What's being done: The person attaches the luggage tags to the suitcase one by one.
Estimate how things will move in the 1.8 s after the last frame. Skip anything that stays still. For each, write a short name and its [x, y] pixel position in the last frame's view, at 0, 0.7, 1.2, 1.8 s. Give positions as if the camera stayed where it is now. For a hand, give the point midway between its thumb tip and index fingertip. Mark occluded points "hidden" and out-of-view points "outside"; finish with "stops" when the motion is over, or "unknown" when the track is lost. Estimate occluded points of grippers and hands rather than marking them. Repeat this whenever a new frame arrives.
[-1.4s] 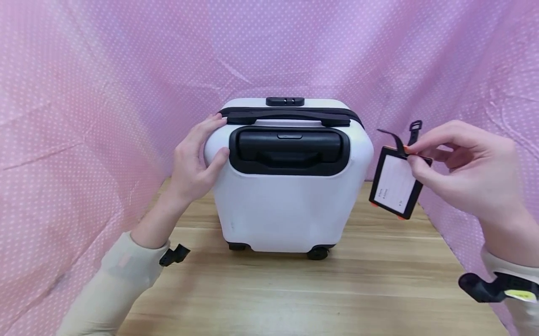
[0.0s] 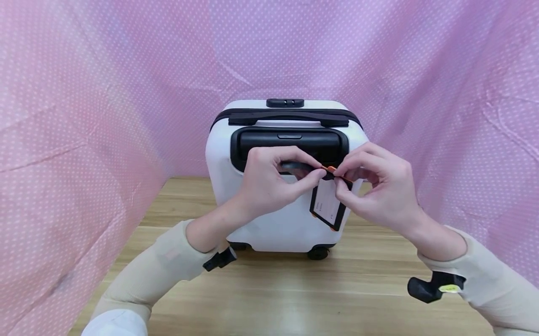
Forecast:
orange luggage tag with black strap: [329, 202] [312, 201] [311, 212] [316, 204]
left hand: [320, 171] [311, 155] [315, 151] [301, 144]
right hand: [339, 178] [339, 189] [324, 199] [331, 188]

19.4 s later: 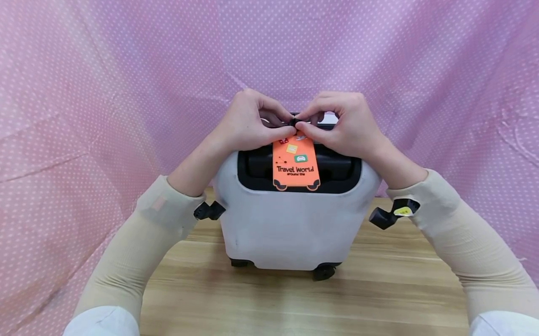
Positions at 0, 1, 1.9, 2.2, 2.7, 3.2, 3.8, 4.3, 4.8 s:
right hand: [297, 121] [296, 122] [295, 121] [294, 121] [294, 124] [294, 114] [300, 111] [305, 105] [308, 114]

